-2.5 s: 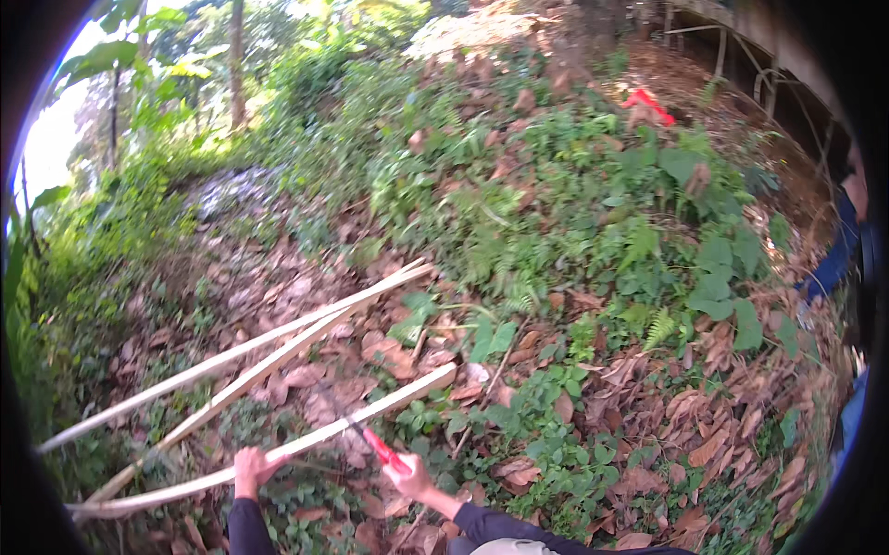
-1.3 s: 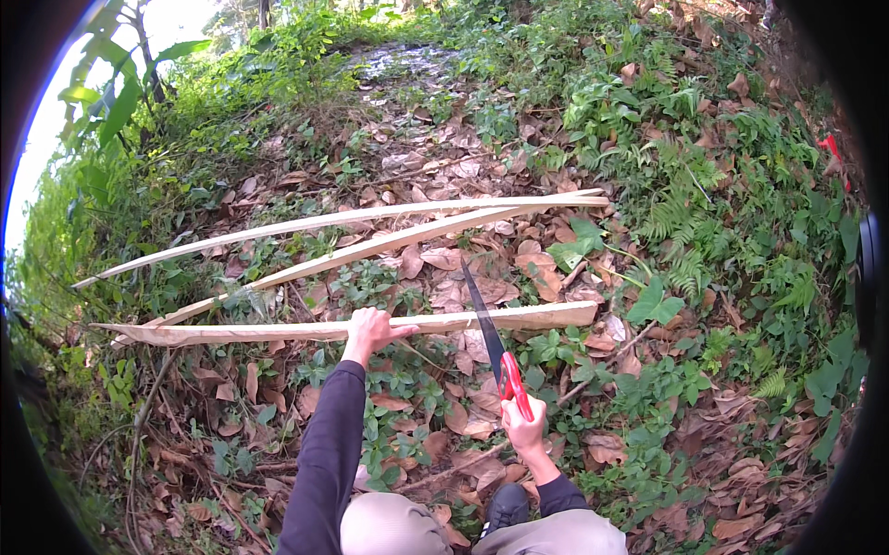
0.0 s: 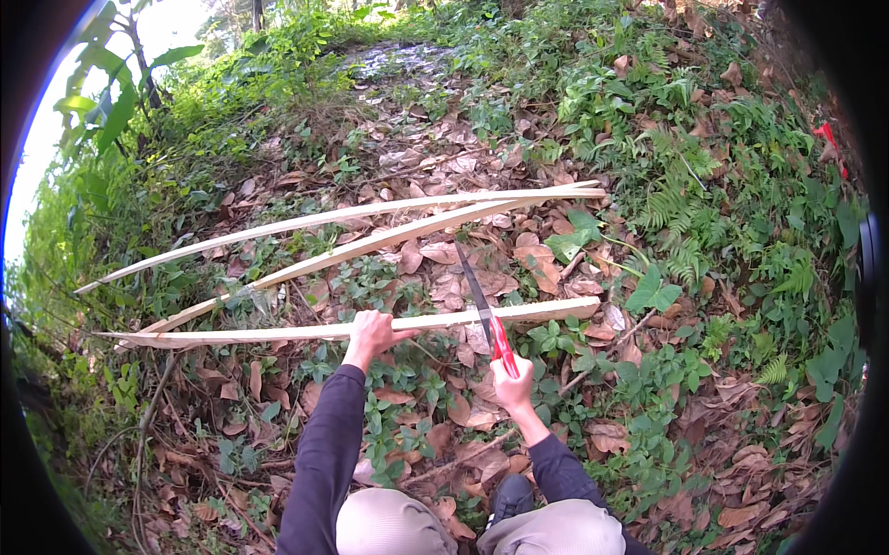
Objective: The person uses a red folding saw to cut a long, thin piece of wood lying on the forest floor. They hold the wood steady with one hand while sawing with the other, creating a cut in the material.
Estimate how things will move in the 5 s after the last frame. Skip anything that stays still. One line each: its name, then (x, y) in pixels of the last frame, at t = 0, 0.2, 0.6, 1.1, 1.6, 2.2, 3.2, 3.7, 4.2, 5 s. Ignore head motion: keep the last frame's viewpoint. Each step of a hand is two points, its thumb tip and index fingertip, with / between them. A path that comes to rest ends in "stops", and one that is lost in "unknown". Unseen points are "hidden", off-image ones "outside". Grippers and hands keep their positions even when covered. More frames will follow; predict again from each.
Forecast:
red-handled hand saw: (489, 318) (482, 302) (493, 327) (505, 356) (493, 325) (494, 317) (510, 364) (504, 360) (491, 327) (509, 370)
left hand: (418, 334)/(381, 333) (414, 334)/(379, 331) (418, 337)/(382, 335) (421, 344)/(384, 341) (419, 344)/(382, 340) (421, 350)/(386, 346) (423, 350)/(387, 347) (423, 348)/(386, 345) (422, 350)/(386, 346) (445, 341)/(413, 338)
right hand: (495, 360)/(499, 373) (487, 341)/(491, 354) (500, 371)/(502, 383) (511, 406)/(513, 417) (500, 366)/(503, 378) (501, 358)/(503, 371) (518, 410)/(521, 420) (510, 411)/(513, 422) (501, 375)/(504, 387) (516, 424)/(519, 435)

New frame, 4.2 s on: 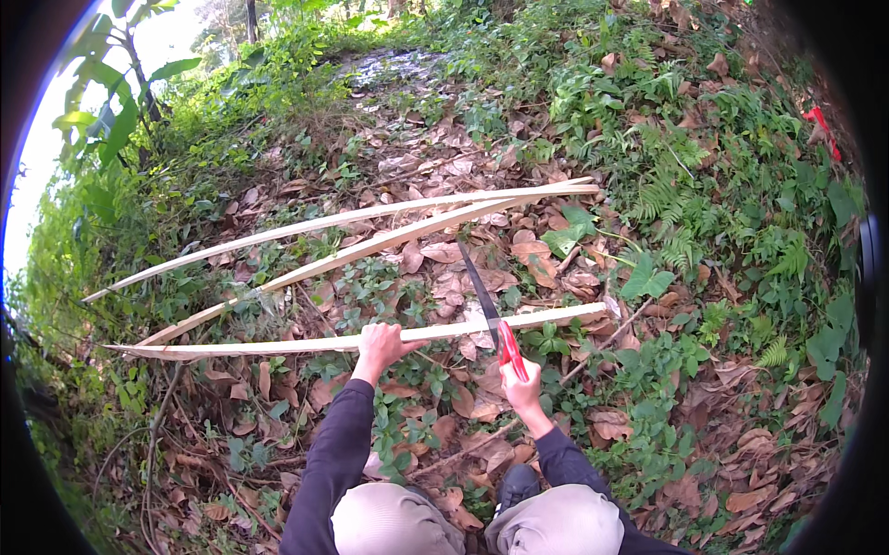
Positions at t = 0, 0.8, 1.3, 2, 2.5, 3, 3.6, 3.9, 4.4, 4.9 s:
red-handled hand saw: (495, 321) (512, 360) (512, 353) (510, 356) (512, 366) (504, 343) (508, 347) (509, 349) (519, 381) (496, 326)
left hand: (428, 344)/(393, 342) (450, 335)/(419, 334) (441, 338)/(415, 332) stops
right hand: (505, 367)/(508, 378) (521, 413)/(524, 424) (518, 397)/(520, 410) (517, 405)/(520, 415) (521, 419)/(524, 430) (511, 393)/(514, 402) (519, 399)/(521, 410) (518, 401)/(521, 411) (528, 434)/(531, 445) (506, 376)/(509, 386)

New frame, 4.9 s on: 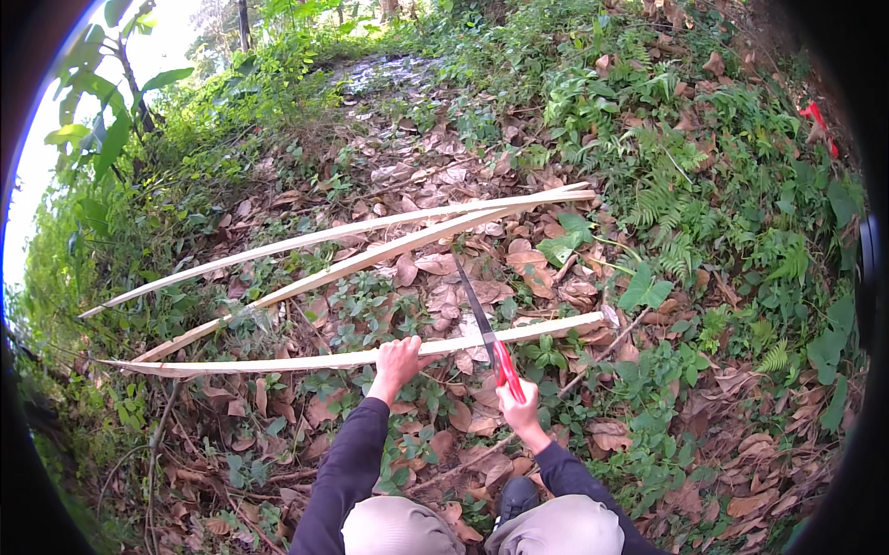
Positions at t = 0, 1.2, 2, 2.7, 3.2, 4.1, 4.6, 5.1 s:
red-handled hand saw: (490, 340) (491, 338) (487, 320) (484, 315) (515, 384) (498, 345) (508, 371) (486, 326)
right hand: (502, 390)/(505, 401) (501, 385)/(503, 395) (499, 358)/(501, 368) (492, 345)/(495, 357) (531, 432)/(535, 441) (510, 383)/(509, 393) (522, 418)/(526, 430) (502, 359)/(501, 369)

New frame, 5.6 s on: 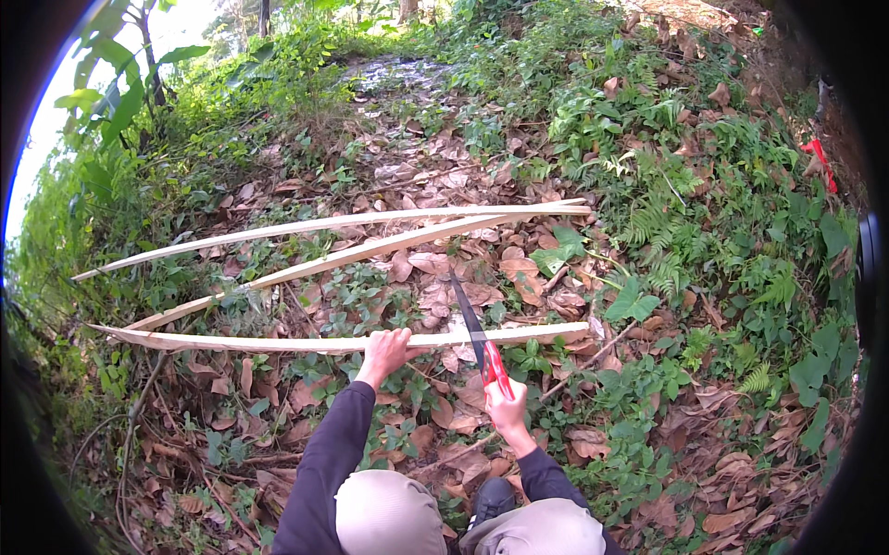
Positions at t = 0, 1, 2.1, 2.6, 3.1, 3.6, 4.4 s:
red-handled hand saw: (481, 344) (467, 308) (488, 352) (469, 312) (500, 383) (471, 317) (468, 318)
right hand: (489, 385)/(489, 396) (477, 340)/(476, 350) (497, 398)/(502, 408) (478, 353)/(477, 363) (516, 429)/(524, 440) (480, 356)/(479, 364) (477, 356)/(476, 367)

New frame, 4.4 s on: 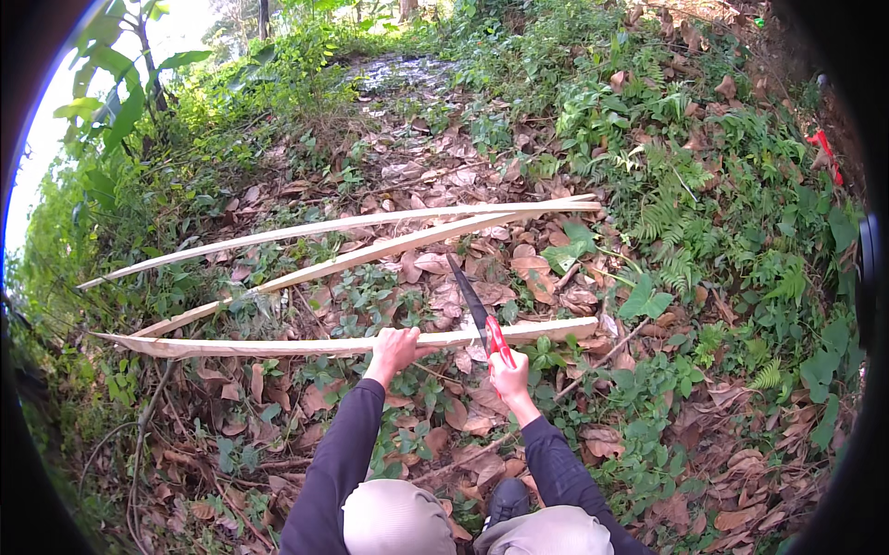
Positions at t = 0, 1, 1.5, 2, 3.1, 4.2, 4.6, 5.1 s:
red-handled hand saw: (482, 318) (499, 365) (483, 324) (499, 363) (489, 327) (492, 373) (495, 372) (490, 337)
right hand: (492, 356)/(491, 367) (507, 414)/(508, 426) (493, 363)/(491, 373) (506, 408)/(507, 419) (497, 355)/(496, 365) (499, 426)/(503, 436) (502, 426)/(505, 437) (498, 384)/(502, 397)

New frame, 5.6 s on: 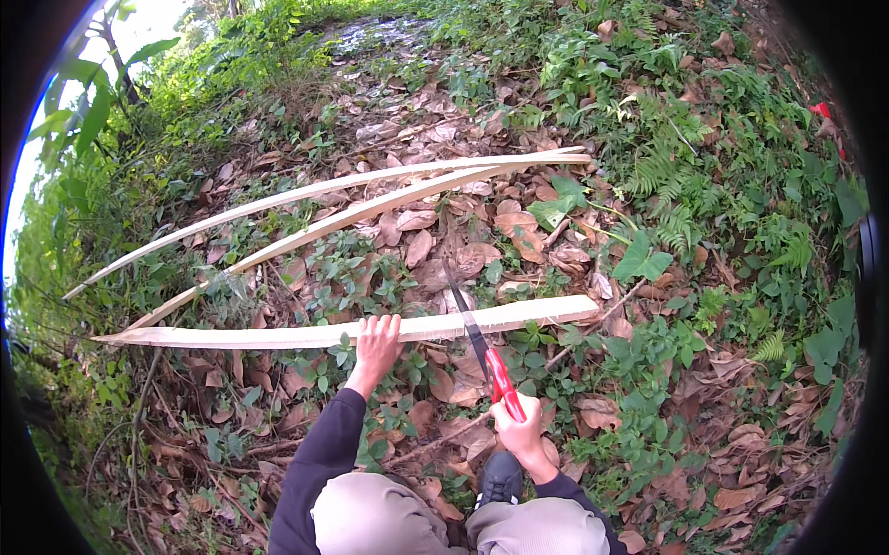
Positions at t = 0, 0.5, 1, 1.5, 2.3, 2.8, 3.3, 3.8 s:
red-handled hand saw: (483, 348) (471, 326) (478, 339) (478, 338) (487, 355) (477, 334) (477, 336) (488, 316)
left hand: (407, 337)/(395, 322) (425, 342)/(392, 328) (425, 328)/(391, 316) (422, 324)/(390, 311) (430, 333)/(419, 311) (439, 325)/(418, 321) (440, 325)/(419, 319) (437, 336)/(421, 325)
right hand: (496, 401)/(501, 413) (479, 382)/(486, 394) (483, 392)/(490, 403) (485, 391)/(491, 403) (499, 412)/(505, 423) (488, 390)/(495, 402) (481, 390)/(487, 401) (491, 371)/(498, 381)

